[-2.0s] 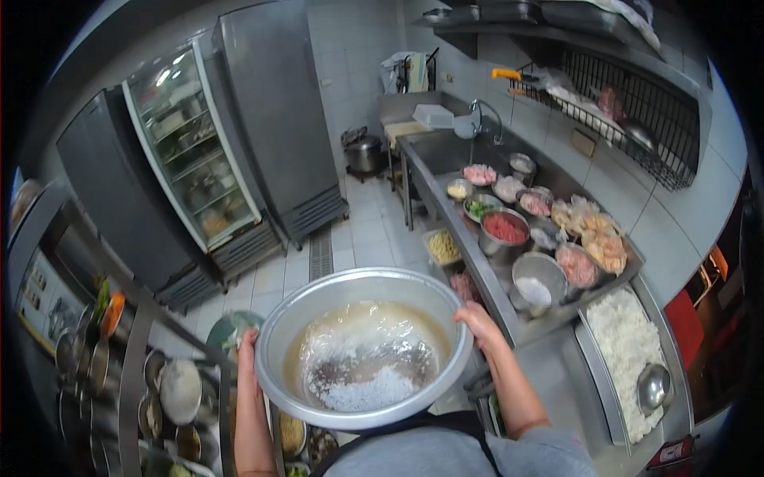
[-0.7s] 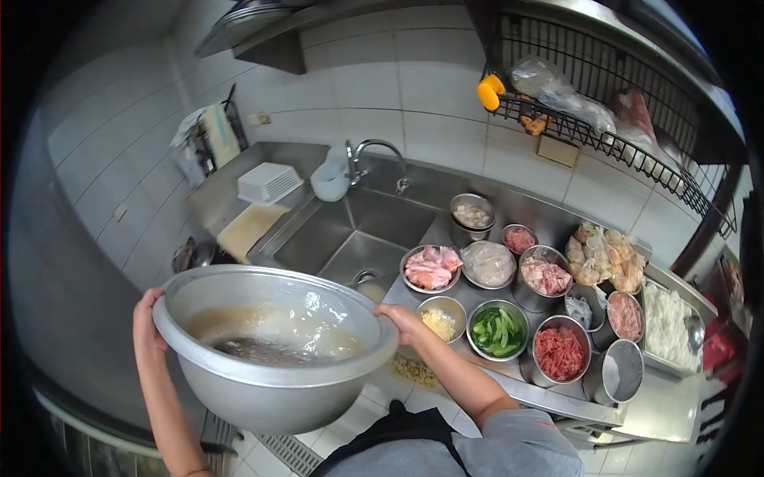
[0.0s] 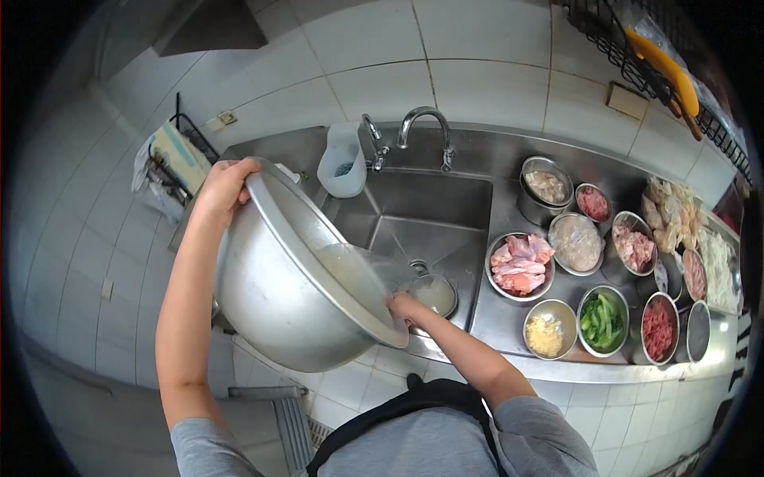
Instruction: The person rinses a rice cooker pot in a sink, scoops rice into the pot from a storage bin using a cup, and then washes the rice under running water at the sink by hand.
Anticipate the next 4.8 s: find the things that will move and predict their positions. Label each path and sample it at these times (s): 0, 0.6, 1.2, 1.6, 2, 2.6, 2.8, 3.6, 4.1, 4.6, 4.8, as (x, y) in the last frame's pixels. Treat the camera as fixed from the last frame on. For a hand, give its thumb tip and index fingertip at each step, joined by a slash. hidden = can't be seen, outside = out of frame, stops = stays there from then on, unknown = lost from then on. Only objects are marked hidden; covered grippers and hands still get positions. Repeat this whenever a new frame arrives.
large metal rice cooker pot: (304, 268) (324, 248) (298, 275) (292, 286) (293, 294) (299, 308) (316, 312) (439, 290) (506, 292) (489, 275) (489, 275)
steel bowl of raw chicken pieces: (519, 265) (519, 265) (519, 265) (518, 268) (564, 224) (625, 216) (638, 231) (636, 226) stops
steel bowl of minced garlic: (549, 329) (549, 329) (549, 329) (549, 329) (549, 329) (549, 329) (549, 329) (602, 317) hidden hidden hidden
green scouring sponge: (344, 169) (344, 169) (344, 169) (344, 169) (344, 169) (344, 169) (344, 169) (344, 169) (344, 169) (358, 170) (365, 171)
left hand: (256, 161)/(257, 175) (338, 126)/(327, 140) (197, 235)/(208, 241) (220, 276)/(226, 276) (221, 304)/(222, 303) (222, 349)/(216, 343) (227, 348)/(237, 343) (322, 294)/(324, 280) (377, 275)/(386, 272) (347, 174)/(347, 163) (354, 179)/(350, 165)
right hand: (383, 299)/(382, 304) (361, 293)/(363, 300) (451, 277)/(455, 277) (514, 291)/(523, 285) (575, 247)/(564, 243) (629, 226)/(623, 226) (631, 240)/(626, 240) (623, 323)/(627, 312) (603, 295)/(615, 282) (417, 183)/(418, 172) (427, 172)/(435, 165)

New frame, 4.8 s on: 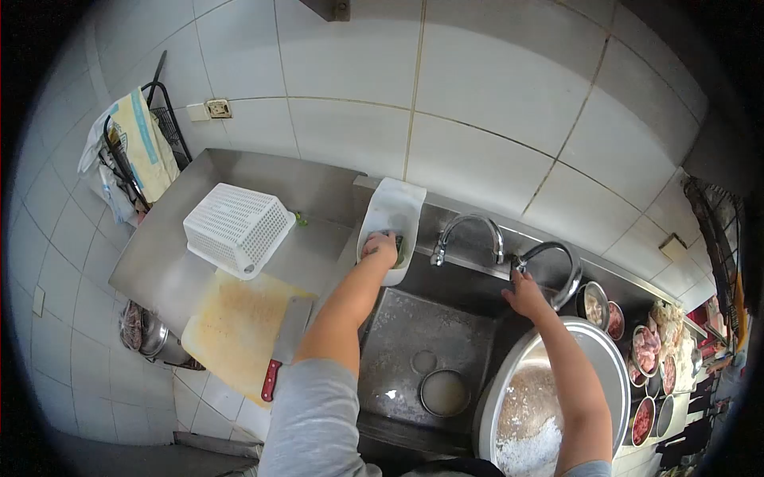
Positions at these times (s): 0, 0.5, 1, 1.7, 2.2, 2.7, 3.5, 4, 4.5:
large metal rice cooker pot: (554, 403) (554, 403) (554, 403) (554, 403) (551, 419) stops
tall gooseneck faucet: (559, 248) (559, 248) (559, 248) (586, 258) stops
green scouring sponge: (398, 244) (399, 224) (375, 245) stops
small white plastic cap: hidden (395, 255) (420, 274) (470, 310) hidden hidden hidden hidden hidden
left hand: (389, 258)/(382, 234) (385, 220)/(382, 216) (395, 262)/(396, 261) (472, 318)/(472, 303) (552, 355)/(551, 332) (511, 400)/(515, 361) stops
right hand: (505, 290)/(512, 281) (518, 274)/(530, 271) (504, 278)/(505, 272) (597, 284)/(602, 267) (554, 379)/(552, 372) (518, 382)/(519, 375) (494, 433)/(495, 427) (472, 432)/(470, 425) (503, 382)/(508, 371)

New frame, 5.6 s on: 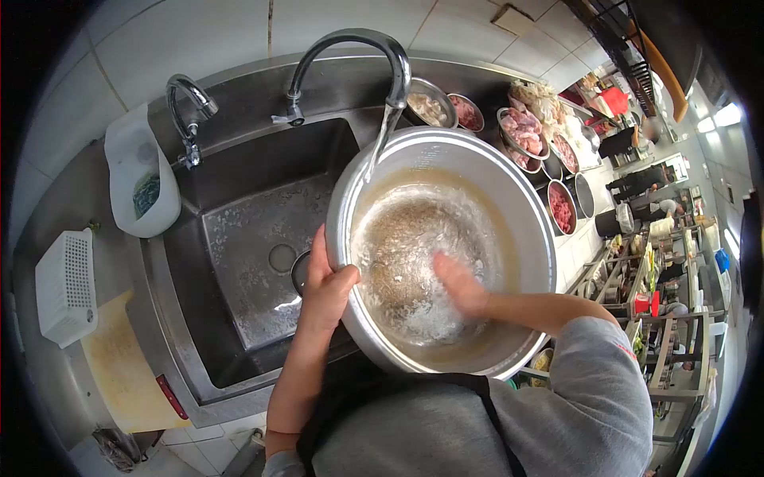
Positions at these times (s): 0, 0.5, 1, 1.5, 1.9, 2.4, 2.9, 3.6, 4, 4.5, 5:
large metal rice cooker pot: (441, 253) (435, 255) (441, 259) (461, 272) (466, 267) (457, 264) (459, 263) (459, 268) (450, 268) (446, 259) (443, 258)
left hand: (355, 270)/(337, 217) (351, 266)/(336, 213) (369, 294)/(342, 246) (372, 203)/(377, 179) (352, 239)/(349, 218) (354, 295)/(333, 242) (368, 310)/(341, 262) (367, 301)/(341, 255) (364, 291)/(337, 246) (360, 291)/(336, 245) (358, 289)/(332, 243)
right hand: (443, 286)/(435, 257) (401, 312)/(378, 293) (385, 238)/(385, 226) (366, 262)/(365, 251) (380, 329)/(366, 313) (374, 224)/(373, 209) (418, 196)/(430, 187) (374, 259)/(364, 249) (356, 271)/(352, 249) (358, 230)/(368, 218) (363, 212)/(375, 197)

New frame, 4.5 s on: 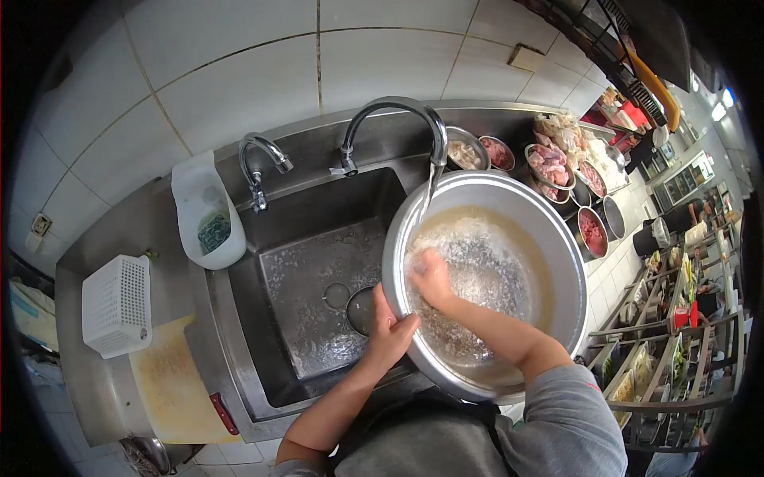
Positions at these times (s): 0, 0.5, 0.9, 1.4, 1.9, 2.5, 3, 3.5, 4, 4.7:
large metal rice cooker pot: (485, 285) (482, 284) (480, 285) (477, 283) (476, 284) (467, 283) (464, 282) (486, 291) (496, 293) (491, 289)
small white plastic cap: hidden (422, 235) hidden hidden hidden hidden hidden hidden hidden (628, 201)
left hand: (415, 316)/(394, 278) (413, 314)/(391, 277) (408, 314)/(388, 277) (407, 309)/(390, 276) (404, 309)/(388, 275) (403, 310)/(387, 276) (403, 311)/(388, 280) (410, 308)/(398, 276) (415, 223)/(400, 202) (371, 256)/(376, 259)
right hand: (409, 267)/(418, 257) (413, 251)/(423, 238) (401, 264)/(411, 252) (450, 235)/(452, 232) (472, 273)/(474, 262) (453, 346)/(448, 328) (516, 281)/(514, 272) (451, 367)/(447, 364) (591, 288)/(593, 287) (624, 203)/(626, 195)

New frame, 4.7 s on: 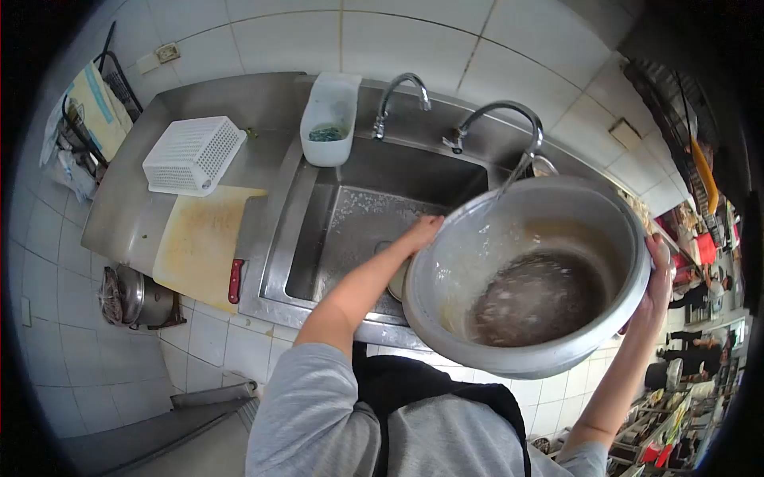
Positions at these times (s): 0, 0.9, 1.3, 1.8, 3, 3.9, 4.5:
large metal rice cooker pot: (528, 277) (469, 211) (527, 252) (546, 289) (539, 272) (540, 239) (520, 244)
round metal sink strainer: (398, 283) (398, 283) (398, 283) (409, 276) (374, 187) (360, 206) (360, 206)
small white plastic cap: (655, 240) (567, 114) hidden hidden hidden (648, 201) (639, 209)
left hand: (443, 217)/(443, 225) (413, 248)/(423, 247) (430, 251)/(411, 241) (390, 271)/(388, 263) (359, 202)/(357, 190) (502, 212)/(510, 214) (442, 299)/(459, 265)
right hand: (652, 239)/(655, 235) (544, 112)/(550, 109) (652, 197)/(650, 189) (668, 237)/(667, 231) (655, 218)/(652, 216) (630, 193)/(641, 186) (621, 201)/(630, 195)

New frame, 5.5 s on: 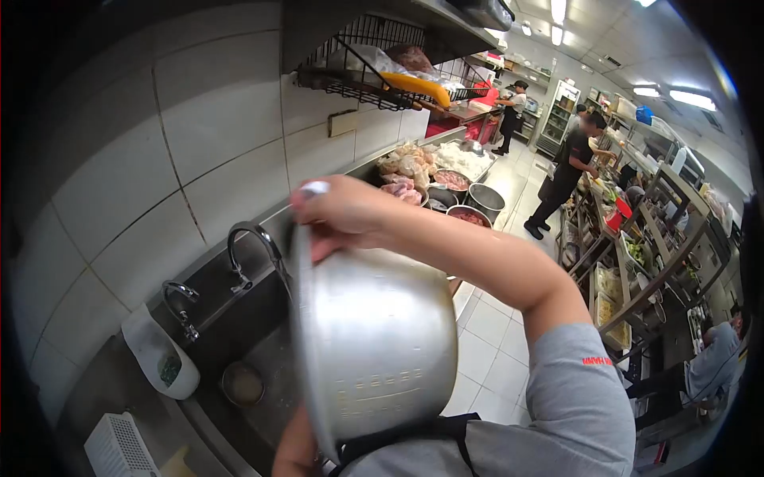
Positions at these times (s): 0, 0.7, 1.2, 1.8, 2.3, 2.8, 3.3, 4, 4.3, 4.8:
large metal rice cooker pot: (372, 340) (378, 324) (377, 316) (372, 317) (364, 317) (365, 320) (367, 320) (367, 313) (364, 313) (365, 323)
small white plastic cap: (315, 190) (434, 251) hidden hidden hidden (377, 329) (384, 371) (349, 266) (341, 260) hidden
left hand: (339, 357)/(332, 354) (291, 294)/(271, 285) (308, 355)/(289, 346) (294, 343)/(276, 319) (292, 341)/(275, 318) (295, 340)/(278, 317) (295, 341)/(279, 318) (295, 341)/(277, 316) (291, 340)/(273, 315) (288, 338)/(272, 316)
right hand: (298, 218)/(295, 210) (429, 259)/(431, 247) (342, 295)/(351, 281) (357, 328)/(343, 319) (358, 296)/(352, 294) (387, 341)/(380, 331) (393, 372)/(381, 362) (342, 268)/(351, 262) (336, 262)/(344, 252) (426, 293)/(409, 288)

